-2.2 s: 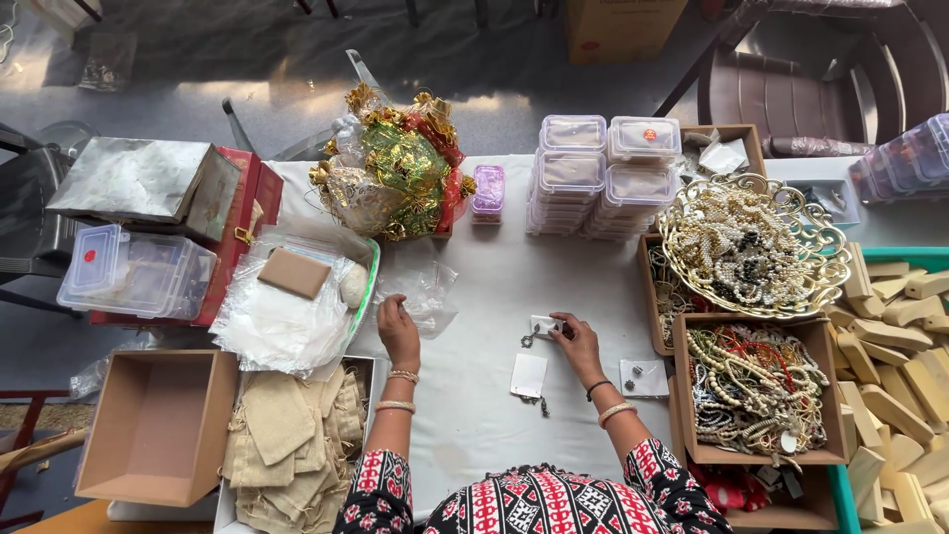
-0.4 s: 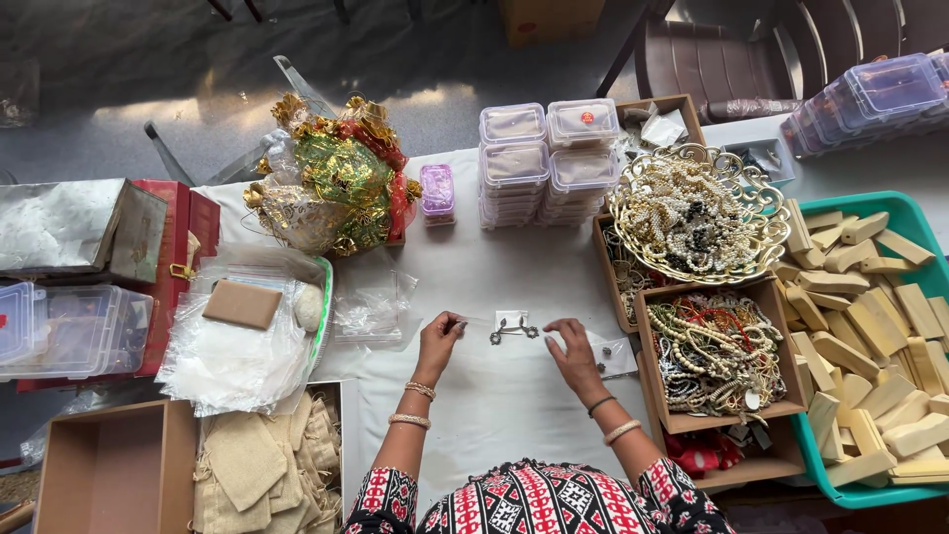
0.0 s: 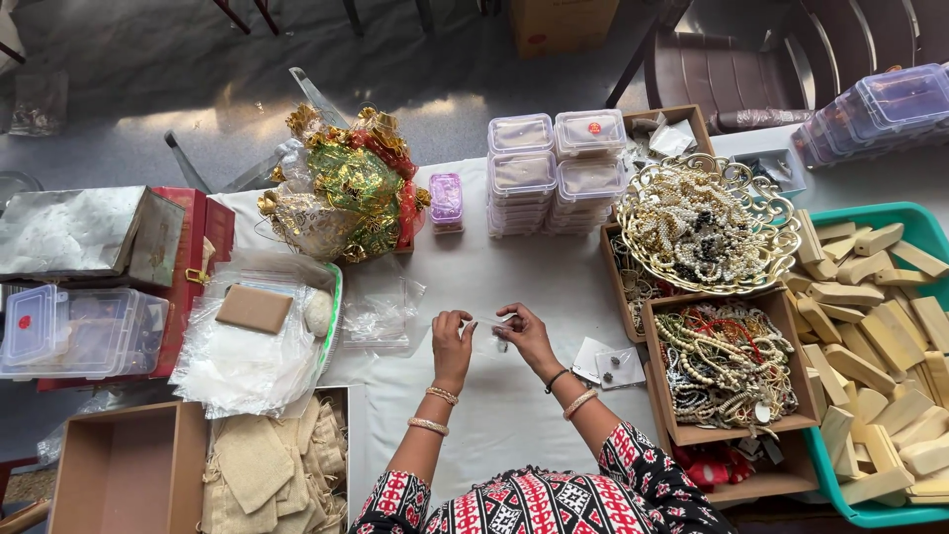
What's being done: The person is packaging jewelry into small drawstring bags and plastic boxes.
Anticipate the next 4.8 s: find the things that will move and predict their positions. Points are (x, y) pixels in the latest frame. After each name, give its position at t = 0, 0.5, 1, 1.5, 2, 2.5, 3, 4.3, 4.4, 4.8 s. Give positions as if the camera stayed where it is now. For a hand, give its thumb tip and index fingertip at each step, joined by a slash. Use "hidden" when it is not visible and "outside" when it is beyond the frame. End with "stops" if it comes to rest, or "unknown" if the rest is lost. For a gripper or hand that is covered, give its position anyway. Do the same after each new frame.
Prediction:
small clear plastic bag: (483, 328) (491, 353) (492, 367) (494, 372) (494, 372) (493, 367) (492, 367) (499, 339) stops
left hand: (476, 321)/(471, 318) (484, 341)/(485, 354) (488, 358)/(485, 368) (487, 364)/(485, 373) (489, 366)/(486, 375) (492, 364)/(490, 368) (489, 361)/(481, 370) (491, 341)/(494, 327) stops
right hand: (495, 328)/(497, 314) (494, 352)/(489, 351) (495, 366)/(495, 352) (499, 368)/(501, 356) (498, 367)/(503, 358) (498, 362)/(495, 354) (500, 357)/(501, 356) (521, 326)/(521, 325) (518, 324)/(519, 322) (521, 326)/(516, 315)

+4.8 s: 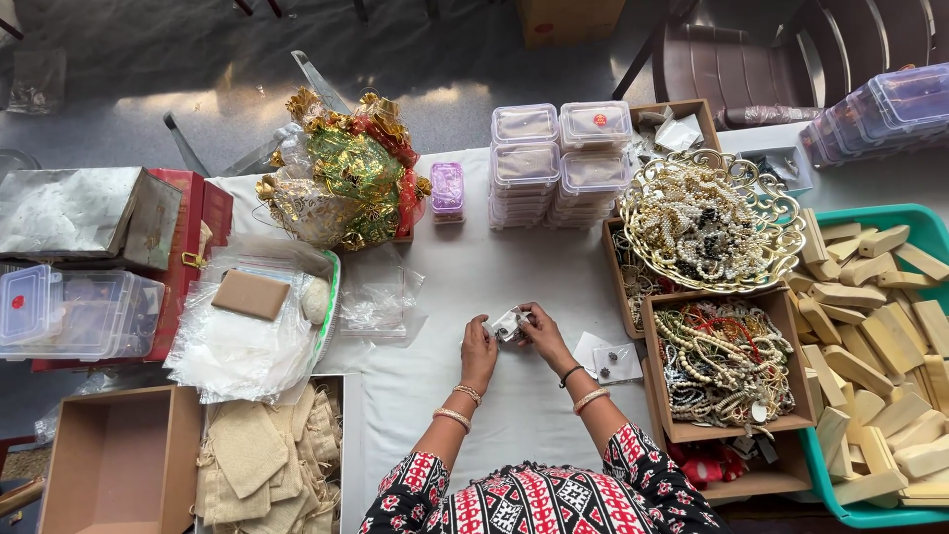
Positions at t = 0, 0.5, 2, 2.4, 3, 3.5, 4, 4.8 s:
right hand: (520, 320)/(515, 309) (520, 322)/(515, 313) (506, 339)/(509, 311) (505, 332)/(512, 323) (506, 333)/(512, 324) (507, 336)/(509, 323) (501, 334)/(510, 320) (498, 327)/(498, 314)

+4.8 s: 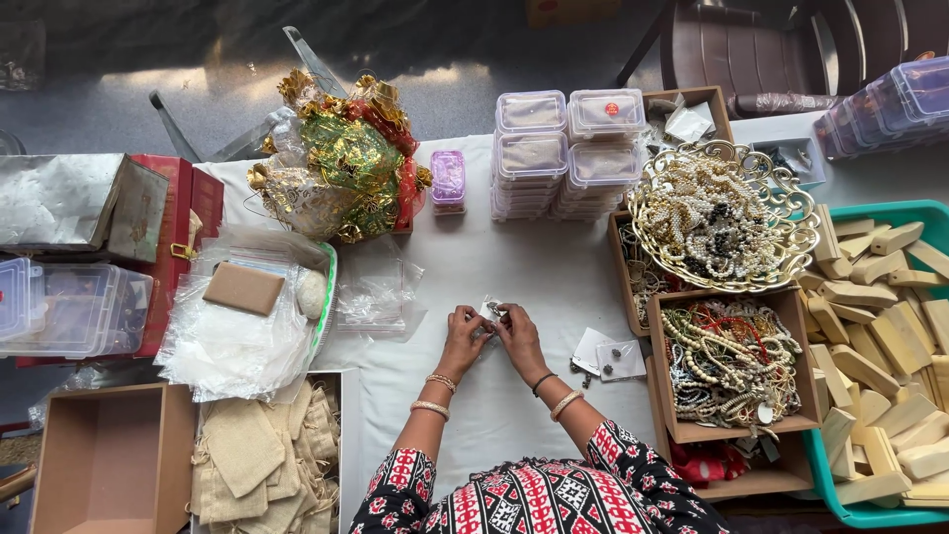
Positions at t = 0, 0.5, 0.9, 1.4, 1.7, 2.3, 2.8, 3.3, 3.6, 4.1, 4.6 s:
white card with ornate silver dangling earrings: (492, 310) (490, 310) (494, 314) (491, 312) (494, 315) (500, 325) (498, 336) (492, 340) (489, 342) (490, 346) (491, 360)
small clear plastic bag: (486, 329) (486, 331) (486, 333) (487, 340) (492, 342) (498, 346) (495, 348) (492, 343) (489, 345) (490, 349) (491, 361)
right hand: (498, 321)/(498, 308) (493, 318)/(492, 290) (491, 324)/(496, 307) (497, 314)/(489, 307) (502, 309)/(494, 304) (504, 317)/(500, 309) (496, 338)/(493, 323) (502, 329)/(500, 325) (500, 337)/(498, 327) (501, 341)/(500, 332) (486, 348)/(492, 344)

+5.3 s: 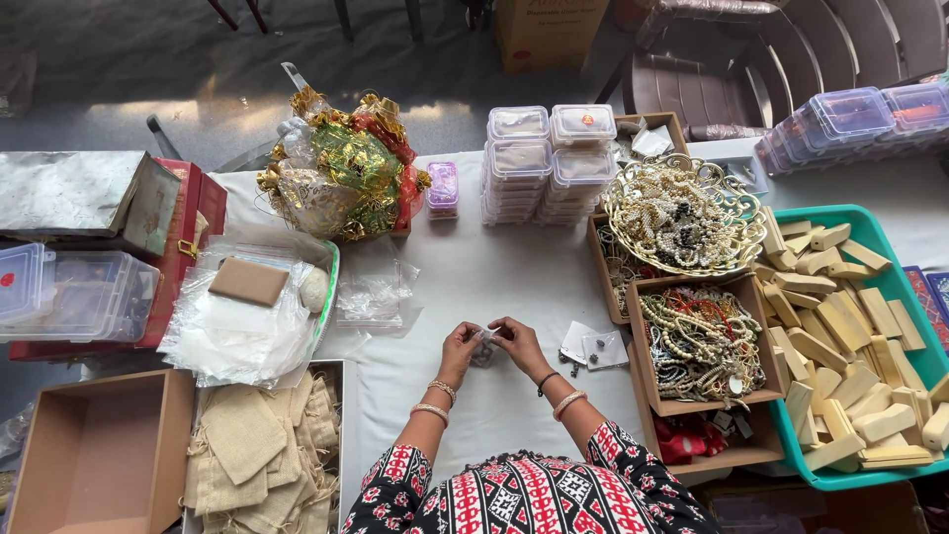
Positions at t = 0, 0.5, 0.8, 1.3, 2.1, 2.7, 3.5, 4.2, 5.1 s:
white card with ornate silver dangling earrings: (485, 349) (486, 347) (487, 352) (495, 340) (488, 335) (494, 337) (503, 344) (499, 343) (507, 340)
small clear plastic bag: (485, 350) (486, 348) (487, 352) (495, 340) (488, 335) (494, 337) (503, 344) (499, 343) (507, 340)
beige drawstring pouch: hidden hidden hidden hidden hidden (197, 509) (224, 513) (246, 516) (418, 389)
left hand: (483, 335)/(483, 332) (482, 332)/(483, 330) (479, 332)/(477, 322) (423, 390)/(427, 383) outside/(185, 533) (168, 528)/outside (240, 458)/(241, 437) (205, 525)/(219, 498) (412, 376)/(405, 364)
right hand: (492, 338)/(489, 329) (491, 332)/(490, 331) (490, 334)/(489, 332) (509, 328)/(505, 320) (498, 322)/(496, 317) (504, 325)/(503, 320) (518, 332)/(517, 326) (511, 330)/(510, 323) (520, 328)/(522, 325)

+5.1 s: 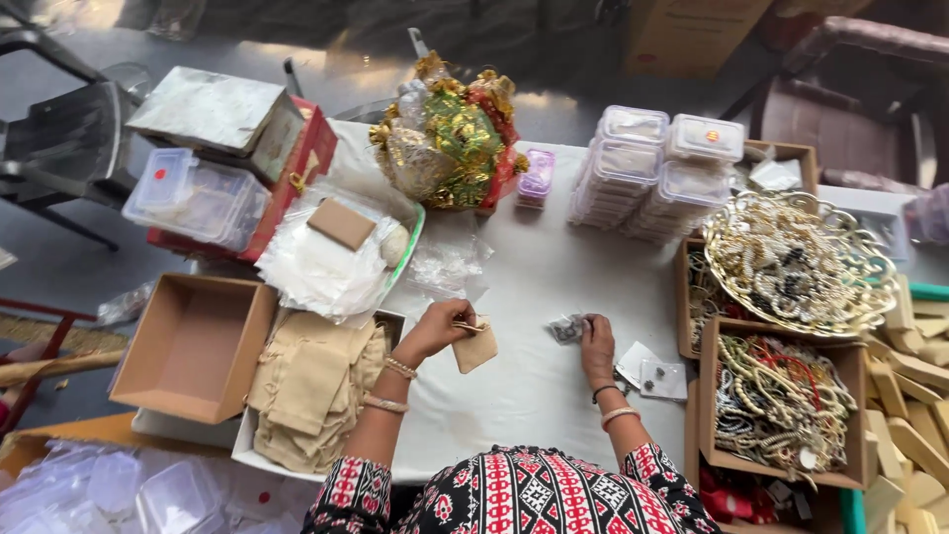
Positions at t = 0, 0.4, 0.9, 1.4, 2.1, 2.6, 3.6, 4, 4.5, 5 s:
white card with ornate silver dangling earrings: (568, 328) (567, 325) (554, 309) (554, 308) (550, 310) hidden hidden hidden hidden hidden
small clear plastic bag: (568, 328) (567, 325) (554, 309) (554, 308) (550, 310) hidden hidden hidden hidden hidden
beige drawstring pouch: (474, 346) (522, 326) (526, 326) (525, 329) (532, 331) (536, 331) (539, 322) (540, 332) (544, 331) (545, 323)
left hand: (471, 332)/(468, 319) (535, 308)/(536, 309) (529, 312)/(534, 305) (530, 305)/(532, 303) (535, 309)/(540, 303) (539, 308)/(541, 292) (540, 298)/(541, 300) (532, 302)/(531, 295) (493, 355)/(493, 345) (193, 485)/(163, 484)
right hand: (585, 320)/(587, 317) (580, 324)/(586, 316) (569, 304)/(569, 299) (569, 305)/(568, 300) (555, 311)/(553, 308) (555, 312)/(550, 313) (549, 314)/(547, 309) (557, 321)/(560, 309) stops

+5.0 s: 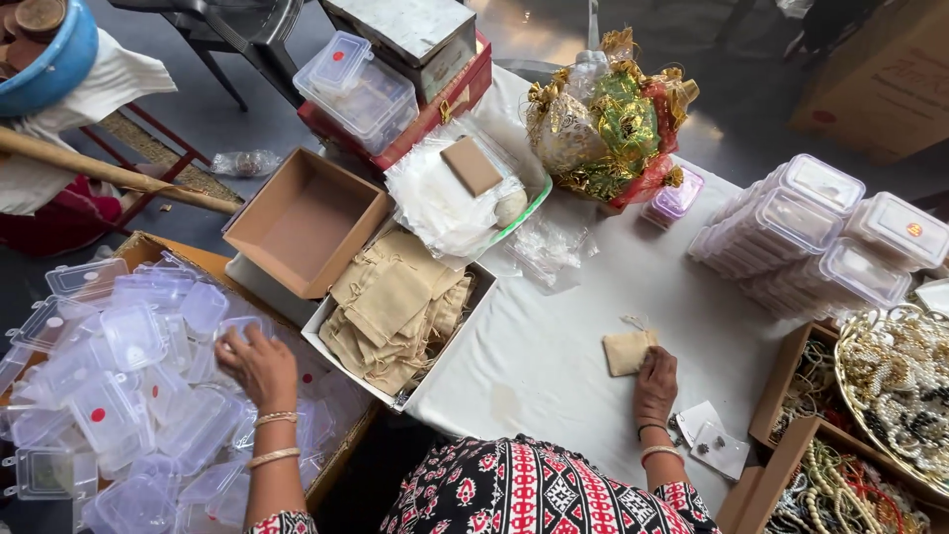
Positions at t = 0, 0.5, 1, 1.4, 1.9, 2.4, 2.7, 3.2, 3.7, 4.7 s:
clear plastic box with hinged lid: (243, 341) (240, 337) (226, 304) (334, 282) (557, 325) (610, 359) (610, 358) (611, 369) stops
left hand: (273, 339)/(253, 326) (266, 360)/(225, 351) (250, 321)/(209, 327) (296, 278)/(301, 263) (526, 285)/(542, 302) (602, 313)/(591, 331) (602, 313)/(591, 325) (604, 354)/(621, 344) (602, 354)/(621, 342) (603, 363)/(624, 343)
right hand: (650, 353)/(653, 348) (650, 360)/(652, 354) (653, 367)/(656, 360) (654, 368)/(657, 362) (646, 372)/(653, 369) (642, 354)/(645, 348) (625, 355)/(633, 354) (624, 355)/(645, 340) (630, 347)/(631, 340) (630, 353)/(637, 346)

